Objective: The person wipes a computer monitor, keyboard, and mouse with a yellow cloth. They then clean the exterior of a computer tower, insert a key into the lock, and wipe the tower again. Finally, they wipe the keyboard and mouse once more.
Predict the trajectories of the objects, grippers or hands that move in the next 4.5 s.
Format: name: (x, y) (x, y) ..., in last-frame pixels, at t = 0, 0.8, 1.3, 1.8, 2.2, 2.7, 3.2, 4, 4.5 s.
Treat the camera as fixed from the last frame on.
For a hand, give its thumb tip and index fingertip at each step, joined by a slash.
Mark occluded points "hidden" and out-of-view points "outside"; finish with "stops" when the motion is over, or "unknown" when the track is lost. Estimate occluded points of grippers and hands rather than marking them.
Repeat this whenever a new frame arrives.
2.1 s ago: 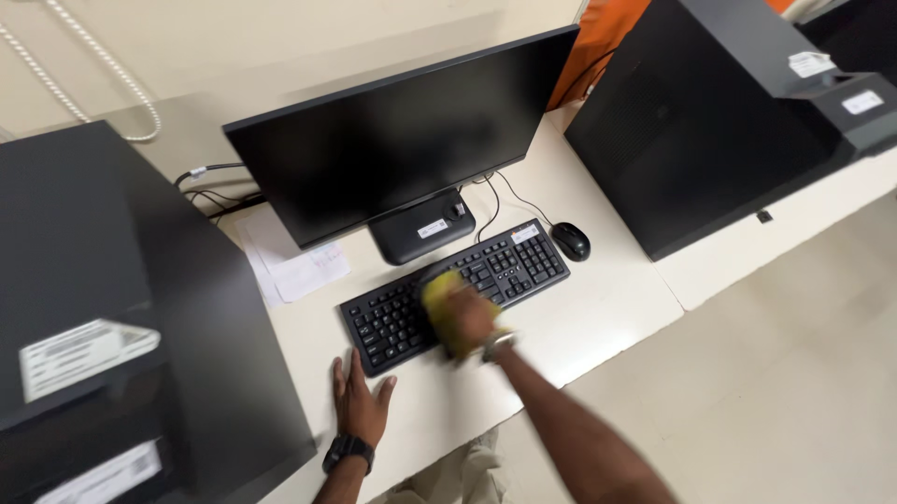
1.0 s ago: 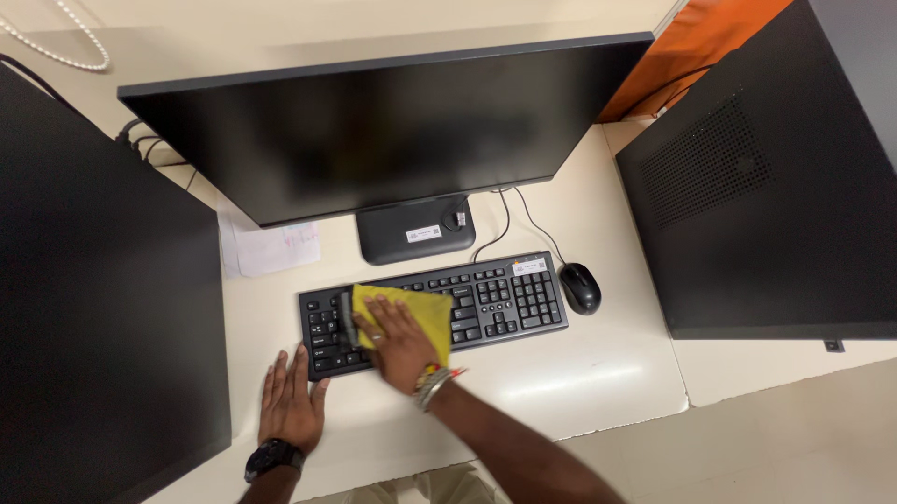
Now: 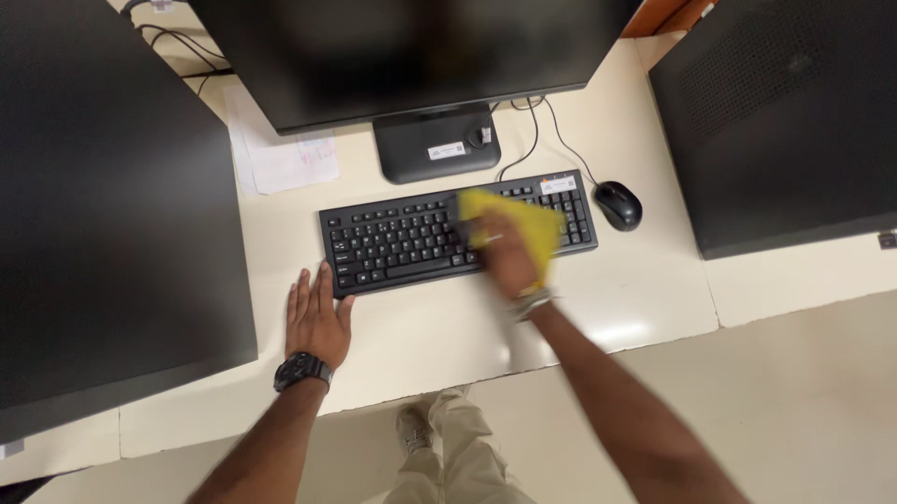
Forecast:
yellow cleaning cloth: (510, 231) (518, 187) (462, 145) (518, 133) (456, 141) (496, 159) (402, 260) (391, 308) outside
left hand: (350, 297)/(324, 265) (348, 294)/(321, 262) (350, 298)/(325, 265) (350, 294)/(324, 262) (349, 294)/(324, 262) (351, 296)/(327, 265) (344, 300)/(330, 264) (341, 299)/(336, 248) (367, 335)/(358, 308)
right hand: (488, 247)/(480, 213) (484, 183)/(487, 172) (421, 159)/(422, 131) (467, 135)/(475, 124) (409, 151)/(414, 127) (467, 182)/(481, 180) (396, 306)/(383, 281) (399, 291)/(396, 287) outside

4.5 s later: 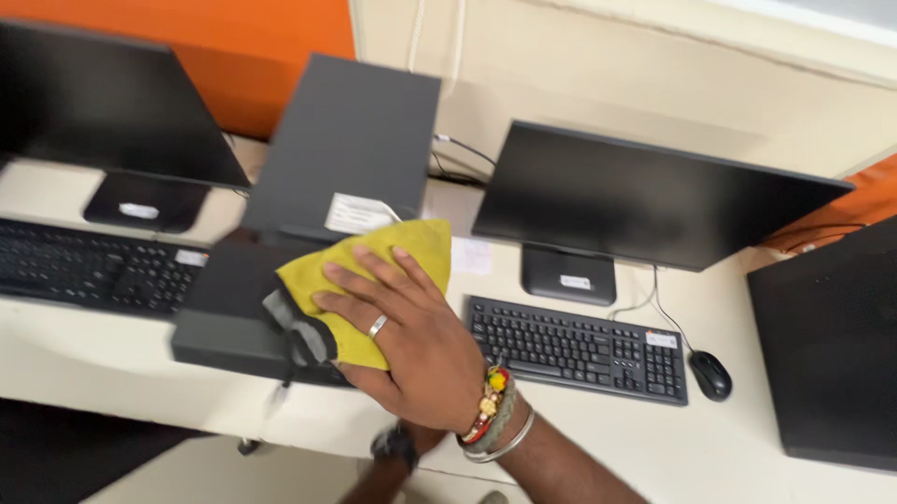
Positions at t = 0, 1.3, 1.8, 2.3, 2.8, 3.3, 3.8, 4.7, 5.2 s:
yellow cleaning cloth: (362, 287) (369, 118) (389, 125) (352, 142) (408, 137) (425, 177) (397, 340) (434, 184) (415, 224)
left hand: (459, 410)/(456, 383) (228, 266)/(214, 224) (271, 262)/(262, 233) (276, 263)/(269, 235) (275, 264)/(268, 234) (354, 230)/(349, 180) (416, 108)/(410, 71) stops
right hand: (355, 365)/(352, 296) (359, 145)/(347, 118) (349, 163)/(328, 131) (318, 176)/(311, 159) (375, 165)/(369, 138) (453, 185)/(442, 150) (408, 342)/(404, 312) (444, 198)/(429, 183) (422, 254)/(412, 233)

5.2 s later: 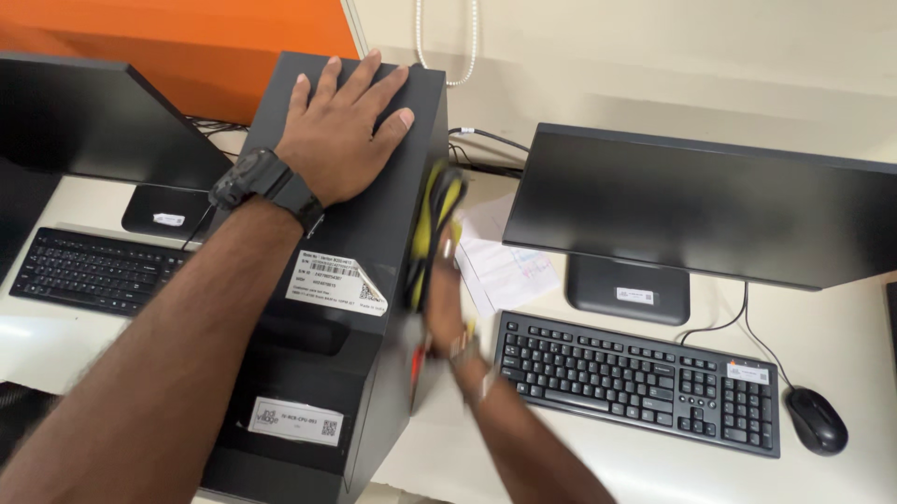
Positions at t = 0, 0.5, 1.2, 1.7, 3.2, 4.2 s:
yellow cleaning cloth: (435, 231) (413, 341) (403, 357) (479, 327) (446, 367) (446, 367)
white paper sheets: (502, 266) (502, 266) (502, 266) (502, 266) (479, 249) (489, 210)
right hand: (434, 273)/(426, 246) (423, 357)/(422, 322) (388, 389)/(411, 329) (488, 381)/(482, 347) (507, 283)/(494, 248) (519, 244)/(512, 223)

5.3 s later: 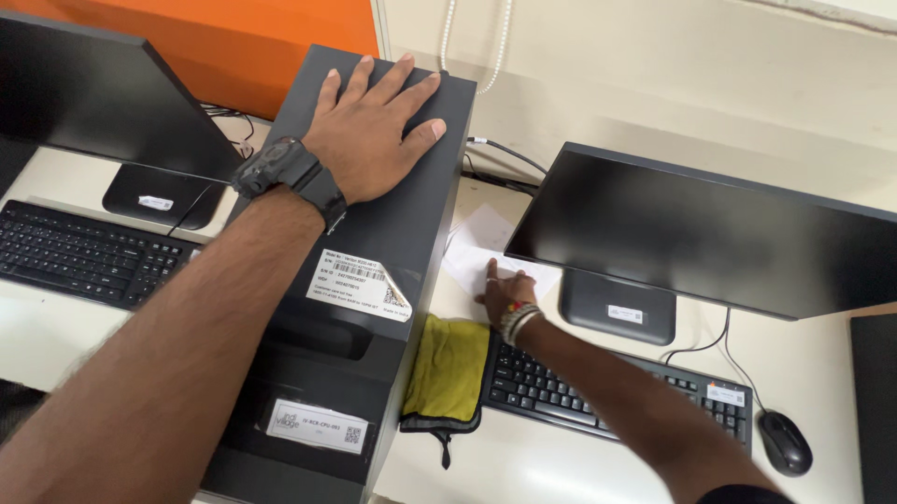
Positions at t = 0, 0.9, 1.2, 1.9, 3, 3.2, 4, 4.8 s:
yellow cleaning cloth: (447, 372) (447, 372) (447, 372) (447, 372) (467, 335) (488, 269) (523, 454) (413, 417)
white paper sheets: (491, 256) (489, 249) (490, 243) (497, 222) (511, 239) stops
left hand: (435, 129)/(430, 78) (434, 123)/(430, 69) (435, 122)/(429, 69) (434, 121)/(429, 65) (439, 122)/(433, 66) (439, 121)/(433, 65) (443, 129)/(433, 85) (361, 227)/(367, 173)
right hand: (481, 298)/(492, 259) (498, 274)/(491, 242) (500, 283)/(510, 247) (486, 269)/(494, 249) (439, 349)/(441, 312) (450, 278)/(460, 248) (497, 457)/(508, 422) (409, 396)/(427, 369)

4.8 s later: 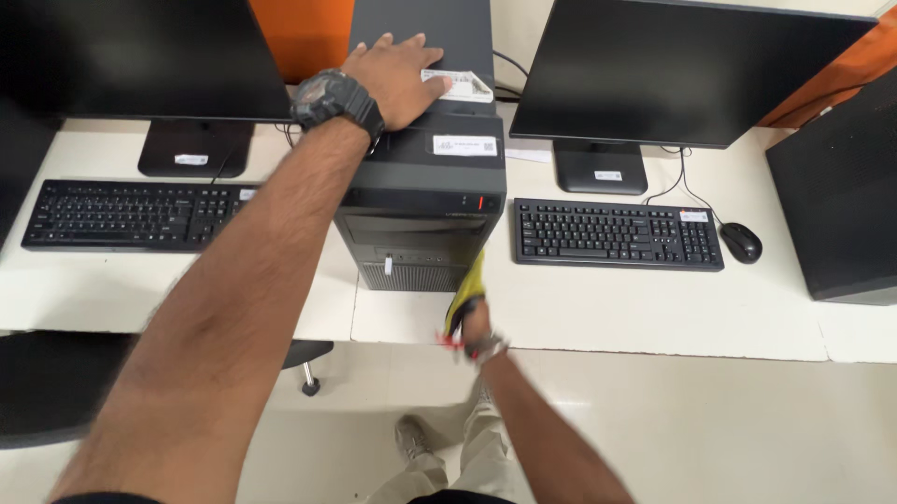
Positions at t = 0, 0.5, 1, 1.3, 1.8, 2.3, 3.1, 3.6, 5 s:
yellow cleaning cloth: (465, 297) (395, 306) (489, 312) (523, 260) (469, 34) (466, 220) (485, 315) (444, 359) (495, 312)
small white USB key: (388, 265) (388, 265) (388, 265) (388, 265) (388, 265) (388, 265) (388, 265) (397, 266) (448, 315)
left hand: (446, 80)/(436, 49) (449, 83)/(439, 50) (444, 84)/(435, 50) (444, 87)/(434, 53) (435, 102)/(426, 61) (447, 105)/(436, 72) (311, 198)/(310, 201) (402, 262)/(415, 276) (444, 321)/(456, 318)
right hand: (458, 282)/(462, 268) (375, 327)/(395, 304) (478, 308)/(495, 292) (540, 284)/(536, 257) (496, 51)/(494, 11) (471, 223)/(447, 228) (478, 326)/(496, 311) (441, 369)/(456, 351) (496, 346)/(502, 305)

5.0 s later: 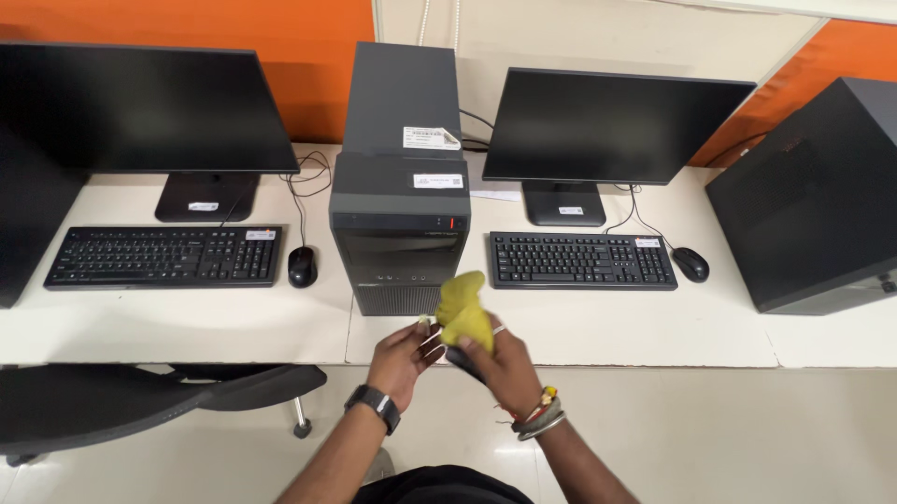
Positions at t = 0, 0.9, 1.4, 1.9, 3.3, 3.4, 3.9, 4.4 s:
yellow cleaning cloth: (464, 316) (460, 314) (452, 326) (446, 319) (493, 356) stops
small white USB key: (423, 321) (444, 323) (432, 322) (420, 321) (384, 284) stops
left hand: (421, 329)/(433, 327) (444, 328)/(441, 317) (430, 342)/(429, 290) (425, 326)/(392, 286) (387, 288)/(368, 289) stops
right hand: (464, 343)/(469, 309) (469, 351)/(473, 311) (460, 359)/(462, 322) (465, 337)/(473, 306) (505, 362)/(512, 346) stops

